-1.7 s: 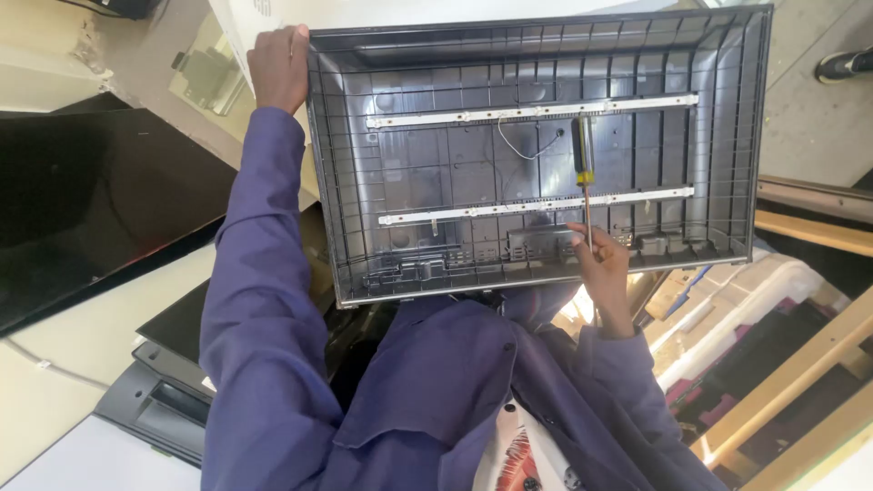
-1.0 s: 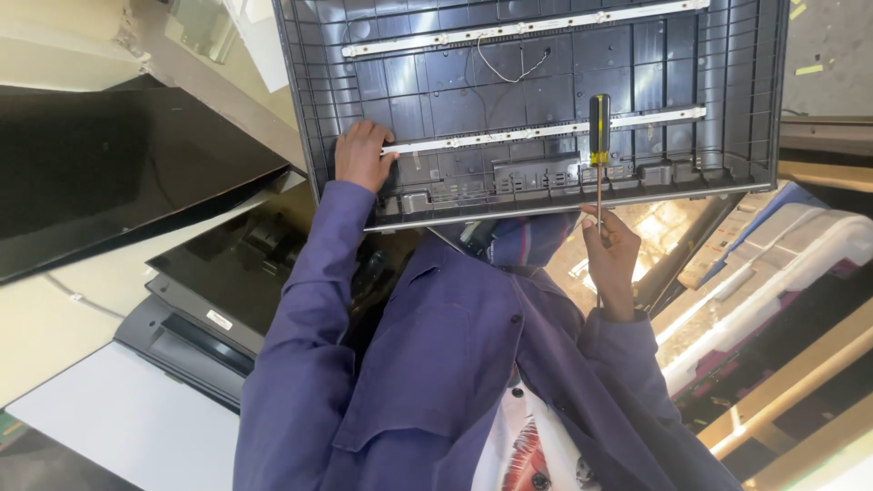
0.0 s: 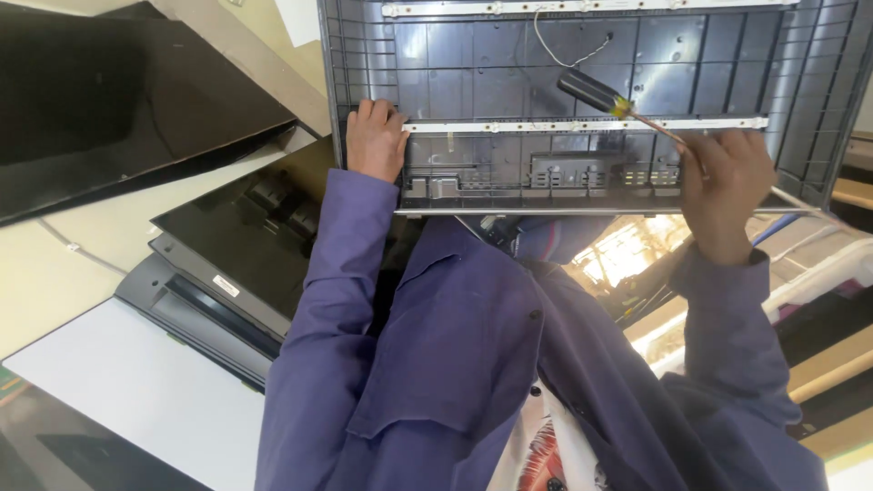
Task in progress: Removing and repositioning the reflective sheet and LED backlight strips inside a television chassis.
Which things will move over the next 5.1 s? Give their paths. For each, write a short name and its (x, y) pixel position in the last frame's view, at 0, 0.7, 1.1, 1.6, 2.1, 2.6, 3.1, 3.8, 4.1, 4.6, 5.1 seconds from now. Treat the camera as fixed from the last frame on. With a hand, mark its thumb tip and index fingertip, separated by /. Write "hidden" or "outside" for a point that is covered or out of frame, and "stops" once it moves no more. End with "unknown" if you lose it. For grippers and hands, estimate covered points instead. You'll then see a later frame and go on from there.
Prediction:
screwdriver with black and yellow handle: (655, 125) (579, 57) stops
left hand: (407, 132)/(400, 121) (403, 131)/(402, 116) (393, 130)/(396, 121) (425, 143)/(427, 122) (426, 140)/(425, 128) (501, 144)/(554, 119) (531, 130)/(537, 121) (519, 122)/(527, 130) (509, 119)/(519, 126) (535, 116)/(537, 112) (535, 108)/(539, 113)
right hand: (679, 135)/(683, 137) (565, 45)/(564, 39) (560, 86)/(558, 73) (562, 128)/(567, 120) stops

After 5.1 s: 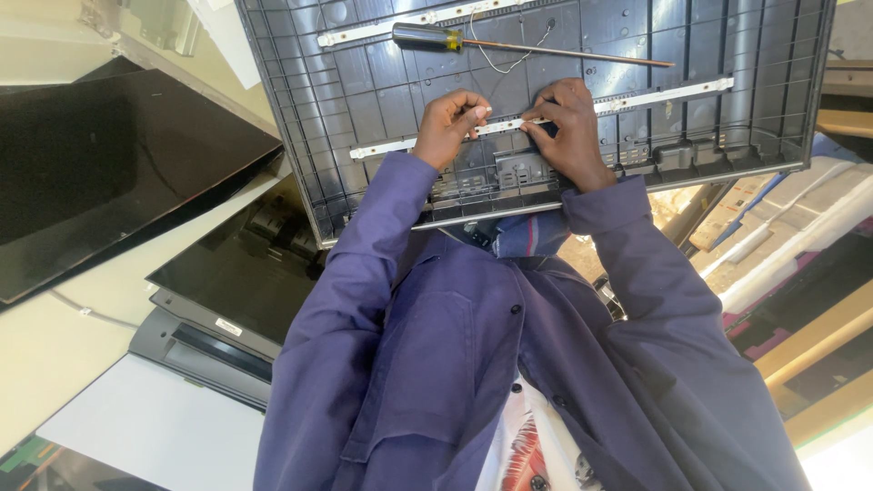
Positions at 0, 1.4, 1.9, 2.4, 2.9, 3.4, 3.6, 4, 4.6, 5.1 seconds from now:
black plastic TV chassis: (532, 74) (532, 60) (534, 61) (535, 62) (537, 60) stops
screwdriver with black and yellow handle: (529, 49) (518, 76) (522, 75) (520, 74) (521, 73) (521, 69) (520, 68) (519, 69) (523, 69) (528, 68)
thin white connector wire: (499, 71) (499, 71) (503, 40) stops
left hand: (483, 108)/(489, 112) (484, 8)/(458, 6) (456, 2)/(460, 5) (477, 5)/(465, 20) (468, 8)/(458, 18) (474, 4)/(463, 14) stops
right hand: (516, 120)/(522, 117) (540, 68)/(543, 65) (543, 68)/(544, 62) stops

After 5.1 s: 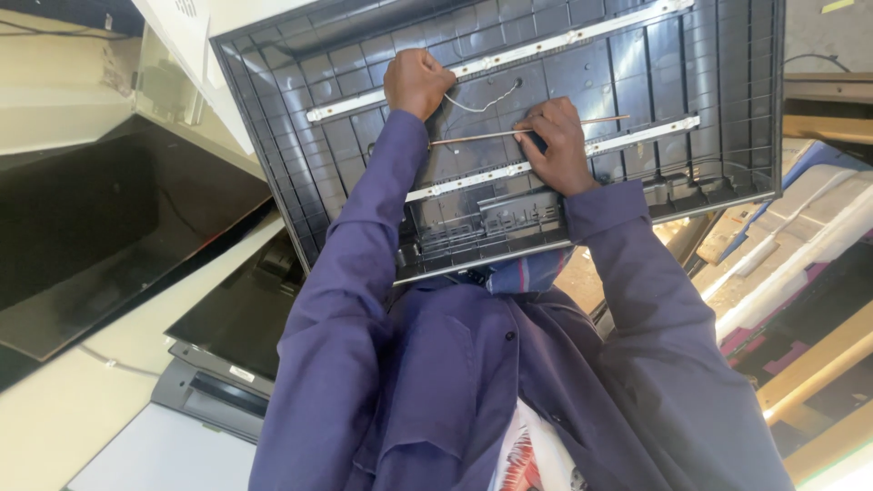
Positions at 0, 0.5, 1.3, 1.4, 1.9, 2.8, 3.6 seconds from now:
black plastic TV chassis: (509, 117) (515, 119) (517, 117) (516, 117) (522, 118) stops
left hand: (447, 78)/(440, 84) (442, 80)/(439, 82) (443, 82)/(422, 85) (444, 82)/(430, 87) (446, 79)/(429, 70) (453, 75)/(443, 82) (458, 81)/(446, 86)
right hand: (514, 131)/(518, 126) (518, 131)/(522, 128) (520, 133)/(523, 130) (520, 133)/(524, 130) (522, 133)/(524, 130) (507, 93)/(491, 86) (485, 90)/(463, 80)

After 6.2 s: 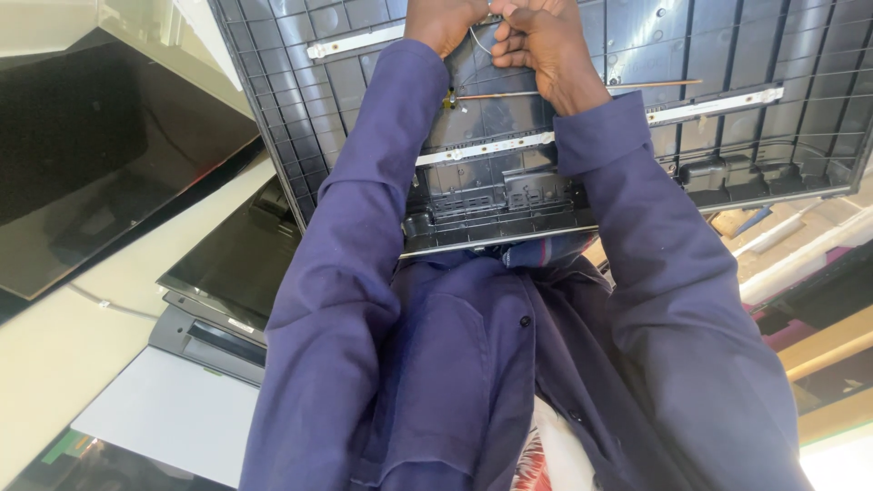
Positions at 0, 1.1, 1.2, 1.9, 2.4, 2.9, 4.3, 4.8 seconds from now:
black plastic TV chassis: (552, 75) (552, 75) (552, 75) (552, 75) (552, 75) (548, 69) (657, 30) (638, 42)
screwdriver with black and yellow handle: (539, 93) (539, 93) (539, 93) (539, 93) (539, 93) (530, 97) (623, 222) (609, 216)
thin white connector wire: (482, 46) (474, 44) (474, 44) (472, 49) (472, 47) (506, 1) stops
right hand: (508, 16)/(492, 10) (499, 6)/(486, 10) (499, 6)/(486, 10) (496, 12)/(483, 14) (505, 12)/(490, 12) (535, 96)/(542, 79) (581, 220)/(590, 219) (598, 209)/(605, 211)

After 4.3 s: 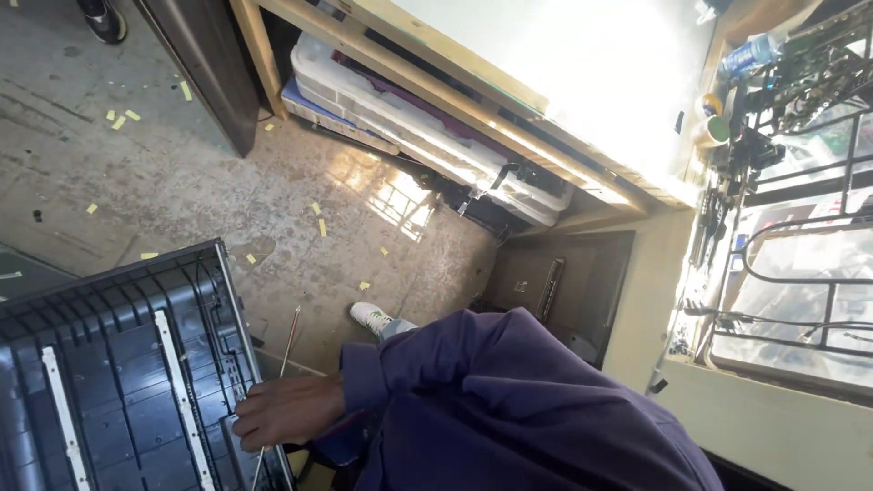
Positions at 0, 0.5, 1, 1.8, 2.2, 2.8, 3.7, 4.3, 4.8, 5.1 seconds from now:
black plastic TV chassis: (123, 416) (138, 417) (140, 460) (140, 436) (131, 462) (131, 462) outside outside outside outside
screwdriver with black and yellow handle: (273, 409) (262, 425) outside (178, 430) outside outside outside outside outside outside
white LED backlight strip: (192, 436) (192, 436) (192, 436) (192, 436) (192, 436) (182, 455) (165, 478) stops
right hand: (266, 445)/(264, 440) (259, 431)/(262, 424) (238, 467)/(245, 458) (189, 419)/(194, 409) outside (179, 447)/(179, 443) outside outside outside (202, 476)/(161, 480)

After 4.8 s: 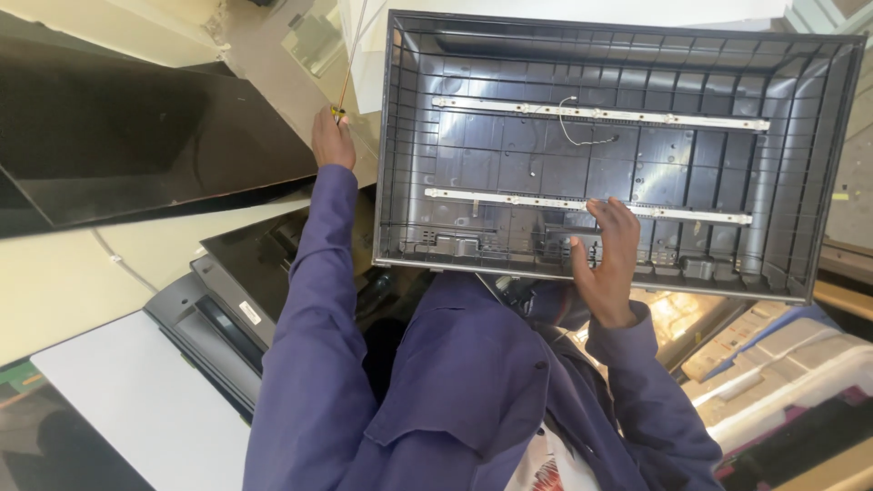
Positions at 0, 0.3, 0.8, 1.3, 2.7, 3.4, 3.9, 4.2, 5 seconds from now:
black plastic TV chassis: (597, 161) (599, 161) (595, 160) (580, 158) (580, 158) (580, 158) (580, 157) (577, 157) (594, 153)
screwdriver with black and yellow handle: (342, 95) (367, 86) (370, 99) (362, 121) stops
left hand: (345, 117)/(333, 106) (365, 112)/(353, 97) (362, 122)/(352, 102) (340, 140)/(337, 125) (434, 194)/(437, 179) (432, 196)/(431, 185) (434, 199)/(432, 188) (430, 199)/(424, 189) (435, 194)/(433, 184)
right hand: (574, 235)/(587, 203) (602, 255)/(618, 231) (597, 245)/(604, 226) (547, 204)/(547, 198) (525, 192)/(528, 191) (527, 194)/(527, 193) (537, 206)/(540, 196) (624, 224)/(629, 207) (755, 211)/(765, 203)

